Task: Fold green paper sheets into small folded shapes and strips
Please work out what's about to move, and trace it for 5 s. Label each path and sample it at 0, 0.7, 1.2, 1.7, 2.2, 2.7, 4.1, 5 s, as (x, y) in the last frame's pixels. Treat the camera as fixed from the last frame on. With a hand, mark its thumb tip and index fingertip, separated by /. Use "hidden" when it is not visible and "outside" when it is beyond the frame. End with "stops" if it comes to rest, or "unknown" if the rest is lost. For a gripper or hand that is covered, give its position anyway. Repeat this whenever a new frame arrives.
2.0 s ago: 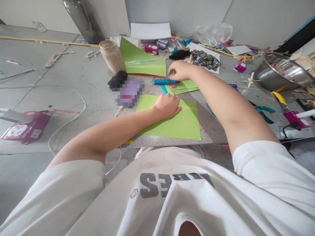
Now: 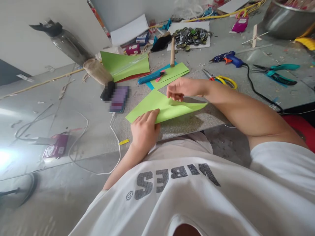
large green paper sheet: (162, 108) (124, 117) (155, 108) (166, 106) (171, 111) (173, 110) (169, 113) (154, 89)
right hand: (157, 89)/(171, 97) (165, 91)/(154, 95) (168, 108)/(172, 114) (178, 117)/(180, 121) (171, 106)/(174, 105) (170, 103)/(173, 103) (164, 99)/(165, 99) (165, 72)/(173, 62)

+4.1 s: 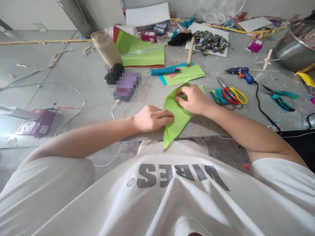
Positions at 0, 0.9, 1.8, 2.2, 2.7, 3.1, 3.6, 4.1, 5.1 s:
large green paper sheet: (178, 113) (171, 85) (164, 87) (148, 67) (146, 64) (161, 69) (167, 86) (166, 88) (163, 84)
left hand: (168, 119)/(171, 121) (153, 101)/(158, 97) (158, 83)/(153, 88) (141, 69)/(140, 77) (142, 69)/(138, 73) (155, 79)/(151, 79) (161, 85)/(156, 87) (161, 86)/(150, 80) (159, 82)/(152, 88)
right hand: (175, 98)/(175, 98) (185, 71)/(193, 62) (172, 80)/(183, 71) (152, 103)/(162, 90) (147, 115)/(155, 95) (161, 81)/(165, 82) (167, 74)/(169, 77) (182, 66)/(179, 72) (159, 94)/(166, 83)

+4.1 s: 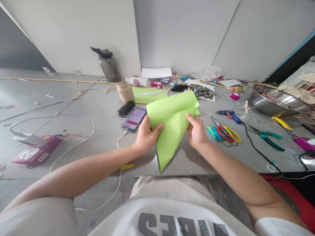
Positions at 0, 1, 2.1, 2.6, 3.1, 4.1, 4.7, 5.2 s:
large green paper sheet: (171, 125) (169, 121) (175, 117) (175, 117) (171, 121) (173, 118) (162, 110) (150, 104)
left hand: (167, 124)/(158, 117) (166, 120)/(158, 123) (167, 125)/(165, 121) (167, 127)/(165, 121) (167, 126)/(160, 119) (165, 118)/(160, 123) (153, 111)/(150, 116) (141, 105)/(143, 109)
right hand: (185, 111)/(181, 113) (165, 130)/(171, 120) (171, 124)/(178, 119) (171, 126)/(176, 119) (169, 128)/(175, 121) (170, 128)/(176, 119) (156, 141)/(165, 124) (157, 142)/(164, 128)

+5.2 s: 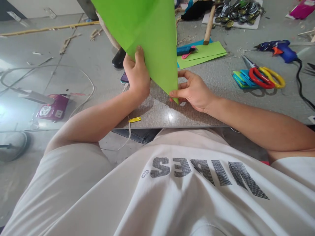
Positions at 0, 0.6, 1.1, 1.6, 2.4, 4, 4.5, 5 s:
large green paper sheet: (148, 36) (149, 39) (146, 38) (146, 36) (145, 37) (150, 41) (150, 44) (150, 44)
left hand: (136, 44)/(140, 50) (132, 38)/(135, 50) (130, 40)/(136, 45) (130, 40)/(136, 43) (127, 36)/(135, 41) (133, 47)/(135, 46) unknown
right hand: (164, 95)/(172, 78) (165, 89)/(172, 76) (165, 94)/(172, 79) (164, 92)/(171, 78) (165, 96)/(168, 88) (156, 91)/(170, 94) (160, 92)/(173, 93) (160, 93)/(175, 93)

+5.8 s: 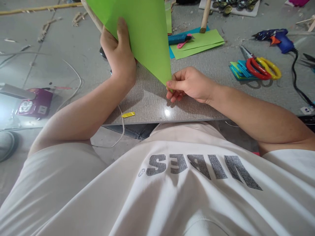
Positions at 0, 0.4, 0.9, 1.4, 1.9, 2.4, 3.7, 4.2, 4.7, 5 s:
large green paper sheet: (140, 28) (136, 15) (135, 20) (151, 21) (157, 20) (183, 37) (171, 42) (170, 33) (176, 47) (172, 37)
left hand: (115, 26)/(122, 18) (138, 41)/(123, 24) (162, 48)/(142, 39) (169, 63)/(156, 55) (155, 49)/(153, 49) (170, 68)/(168, 61) (160, 49)/(157, 52) (157, 48)/(153, 52) (161, 56)/(153, 63) (157, 50)/(147, 62)
right hand: (155, 86)/(170, 87) (154, 88)/(168, 89) (155, 90)/(169, 90) (153, 82)/(167, 83) (157, 93)/(165, 88) (174, 54)/(177, 49) (207, 0)/(204, 40) (194, 13)/(199, 44) (177, 40)/(183, 45) (192, 17)/(193, 48)

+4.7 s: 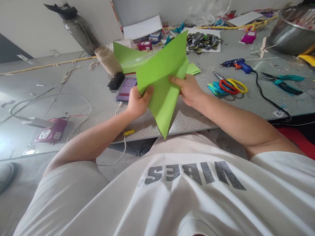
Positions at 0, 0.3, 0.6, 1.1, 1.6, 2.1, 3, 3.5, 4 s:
large green paper sheet: (163, 79) (160, 73) (154, 68) (152, 68) (147, 63) (140, 66) (157, 73) (149, 64) (141, 63)
left hand: (152, 86)/(148, 90) (149, 82)/(144, 90) (147, 80)/(145, 86) (145, 78)/(142, 87) (140, 72)/(138, 81) (131, 68)/(127, 76) unknown
right hand: (163, 75)/(168, 77) (171, 61)/(177, 77) (167, 64)/(175, 80) (161, 72)/(172, 88) (154, 87)/(166, 94) (156, 99)/(161, 93) (164, 73)/(169, 86) (158, 79)/(170, 90) unknown

